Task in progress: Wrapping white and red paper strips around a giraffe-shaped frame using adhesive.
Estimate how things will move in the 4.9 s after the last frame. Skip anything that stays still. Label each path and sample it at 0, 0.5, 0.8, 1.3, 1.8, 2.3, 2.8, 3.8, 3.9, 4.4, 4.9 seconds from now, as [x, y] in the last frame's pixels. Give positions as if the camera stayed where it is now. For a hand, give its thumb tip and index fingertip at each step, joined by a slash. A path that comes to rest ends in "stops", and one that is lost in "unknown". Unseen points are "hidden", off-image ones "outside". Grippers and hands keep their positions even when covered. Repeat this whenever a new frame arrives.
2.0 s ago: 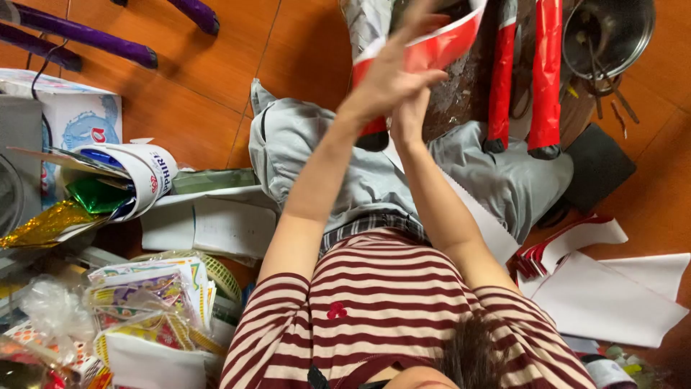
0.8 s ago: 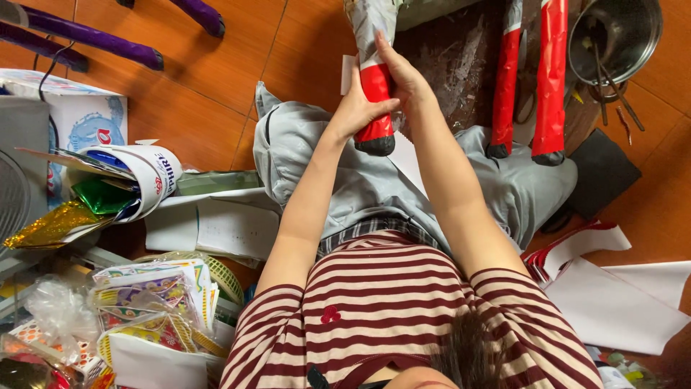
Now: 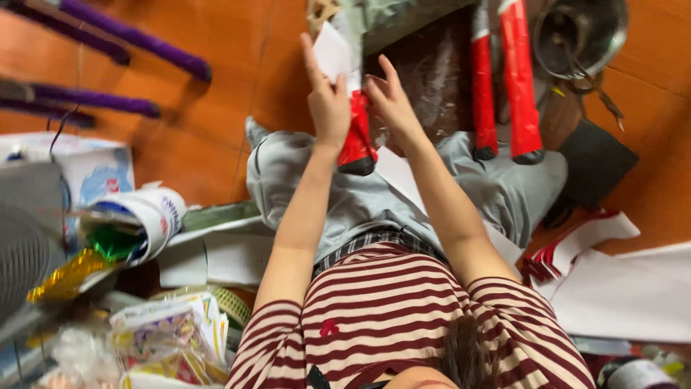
long glue brush: [583, 76] [583, 76] [567, 81] [569, 63] [375, 94] [366, 95] [365, 73] [561, 71] stops
red paper strip with white back: [333, 54] [353, 68] [348, 67] [329, 63] [332, 65] [330, 64] [330, 66] [317, 69] [324, 67] [362, 65] [350, 68]
left hand: [343, 73]/[303, 36] [346, 67]/[341, 40] [345, 65]/[349, 44] [319, 61]/[325, 55] [322, 70]/[322, 56] [328, 82]/[324, 59] [329, 82]/[321, 35] [279, 42]/[317, 30] [280, 44]/[319, 32] [304, 51]/[308, 36] [359, 81]/[319, 63]
right hand: [376, 76]/[379, 62] [565, 107]/[596, 60] [563, 102]/[567, 96] [576, 97]/[567, 82] [414, 138]/[399, 116] [390, 136]/[383, 114] [389, 117]/[382, 96] [346, 89]/[348, 95] [330, 83]/[340, 71] [365, 65]/[366, 70] [380, 72]/[387, 73]

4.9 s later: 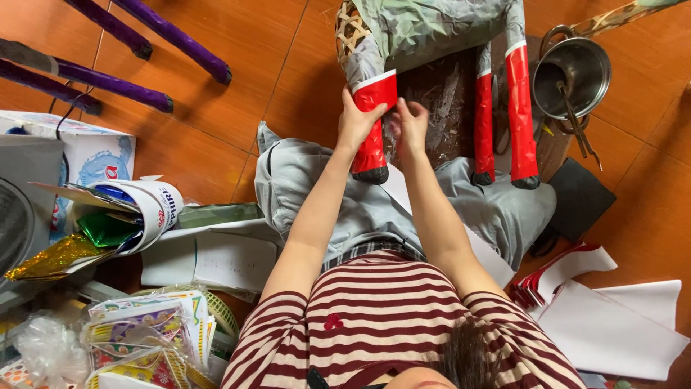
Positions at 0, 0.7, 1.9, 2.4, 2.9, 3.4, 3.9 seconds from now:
paper-covered bamboo animal frame with red legs: [434, 28] [434, 28] [416, 14] [425, 18] [439, 7] outside outside
red paper strip with white back: [375, 92] [364, 95] [351, 96] [361, 94] [374, 72] outside [339, 27]
left hand: [384, 106]/[347, 83] [378, 106]/[343, 75] [367, 103]/[362, 88] [359, 102]/[349, 90] [361, 124]/[371, 115] [300, 67]/[284, 17] [281, 109]/[250, 66]
right hand: [402, 99]/[408, 100] [373, 56]/[357, 77] [338, 65]/[387, 22] [351, 62]/[401, 28] [377, 104]/[383, 83] [430, 66]/[405, 0] [342, 92]/[357, 25]

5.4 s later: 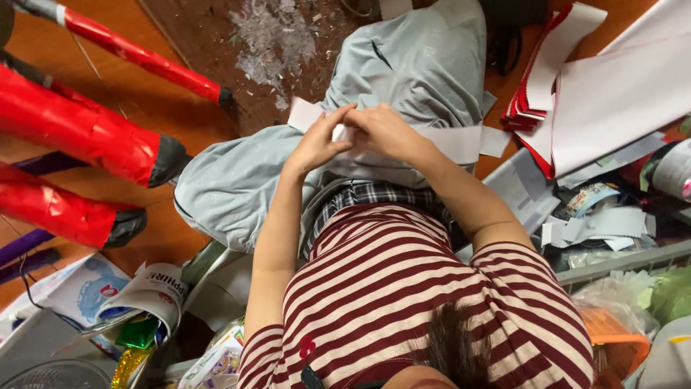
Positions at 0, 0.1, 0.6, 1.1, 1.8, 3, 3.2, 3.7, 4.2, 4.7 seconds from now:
long white and red paper strip: [416, 143] [416, 136] [365, 124] [381, 124] [318, 142] [254, 211] [259, 223] [193, 209] [220, 84] [216, 97]
torn white and red paper strip: hidden hidden hidden hidden hidden [284, 102] [270, 102] [252, 81] [248, 20] [249, 37]
left hand: [353, 143]/[354, 109] [341, 135]/[341, 114] [289, 114]/[283, 112] [346, 132]/[349, 101] [311, 113]/[311, 103] [254, 83]/[282, 92] [302, 110]/[299, 104] [270, 112]/[225, 67] [280, 82]/[269, 71] [288, 107]/[277, 99]
right hand: [357, 136]/[346, 125] [349, 123]/[347, 110] [376, 101]/[373, 102] [348, 124]/[352, 119] [309, 115]/[317, 113] [280, 264]/[279, 261] [268, 268]/[261, 272] [264, 85]/[254, 74] outside outside

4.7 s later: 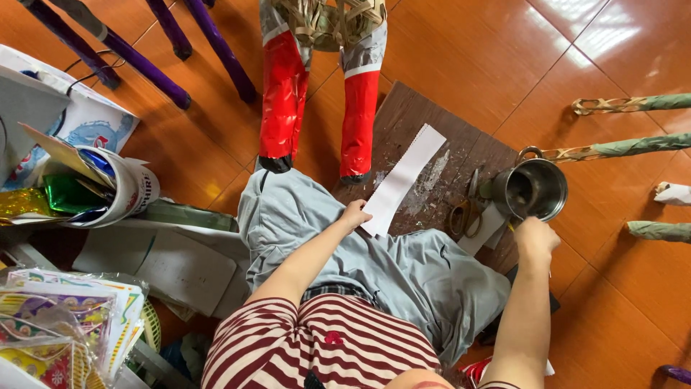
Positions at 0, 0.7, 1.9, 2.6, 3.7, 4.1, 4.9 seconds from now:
paper-covered bamboo animal frame with red legs: [324, 27] [324, 27] [324, 27] [324, 27] [324, 27] [323, 50] [361, 78]
long glue brush: [518, 225] [455, 213] [395, 221] [395, 222] [518, 223] stops
long white and red paper strip: [403, 179] [412, 165] [394, 199] [357, 207] stops
torn white and red paper strip: [406, 174] [413, 165] [406, 161] [405, 146] [453, 186] [431, 169] [413, 142]
left hand: [374, 216]/[373, 206] [380, 207]/[380, 205] [383, 181]/[393, 185] [387, 167]/[402, 171] [324, 133]/[365, 133] [362, 191]/[352, 142] [341, 117]/[362, 111]
right hand: [526, 226]/[529, 226] [459, 233]/[461, 222] [395, 267]/[398, 247] [401, 261]/[407, 245] [458, 195]/[454, 190] [444, 177]/[438, 176] [435, 164]/[427, 156]

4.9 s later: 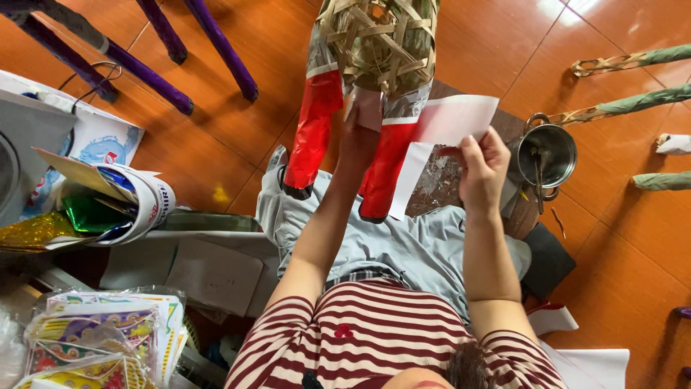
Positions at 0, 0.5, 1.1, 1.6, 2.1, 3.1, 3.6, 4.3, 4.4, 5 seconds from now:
paper-covered bamboo animal frame with red legs: [373, 59] [384, 63] [390, 60] [387, 53] [373, 56] [374, 55] [383, 56] [384, 44] stops
long white and red paper strip: [410, 178] [410, 178] [410, 178] [410, 178] [410, 178] [410, 178] [410, 178] [410, 178] [410, 178] [512, 135]
torn white and red paper strip: [437, 119] [386, 106] [386, 101] [365, 111] [387, 99] [404, 91] [413, 78] stops
left hand: [353, 104]/[372, 95] [380, 111]/[384, 97] [360, 108]/[369, 87] [361, 110]/[366, 91] [393, 114]/[389, 107] [422, 127]/[421, 83] [407, 146]/[372, 95] [349, 162]/[347, 144] [345, 184]/[349, 172] [404, 197]/[390, 173]
right hand: [467, 138]/[458, 131] [406, 122]/[409, 131] [381, 109]/[387, 103] [380, 102]/[384, 85] [434, 109]/[426, 92] [423, 79]/[402, 74] [447, 76]/[458, 54] [465, 86]/[475, 65] [429, 152]/[427, 150] [485, 178]/[486, 179]

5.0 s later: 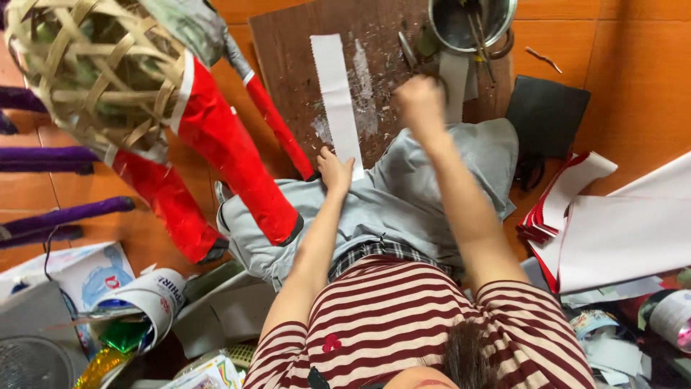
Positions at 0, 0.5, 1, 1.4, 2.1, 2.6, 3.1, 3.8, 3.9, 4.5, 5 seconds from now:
long glue brush: [480, 41] [475, 26] [397, 84] [317, 73] [354, 171] [453, 52] [411, 80] stops
long white and red paper strip: [338, 106] [344, 92] [289, 128] [271, 131] [274, 127] [247, 145] [228, 193] [81, 265] [77, 264] [12, 315] [8, 308]
left hand: [352, 158]/[324, 147] [347, 163]/[323, 152] [337, 160]/[338, 157] [333, 164]/[339, 161] [327, 143]/[336, 139] [329, 131]/[344, 127] [323, 117]/[330, 107] [177, 139]/[187, 121] [154, 138]/[170, 120] [156, 127]/[202, 138] [157, 136]/[184, 129]
right hand: [403, 98]/[404, 98] [473, 70]/[477, 35] [427, 132]/[420, 107] [346, 103]/[332, 78] [382, 203]/[373, 187] [458, 80]/[462, 62] [352, 132]/[352, 129] [254, 66]/[246, 67] [226, 60]/[216, 61] [176, 94]/[184, 102] [178, 92]/[182, 102]

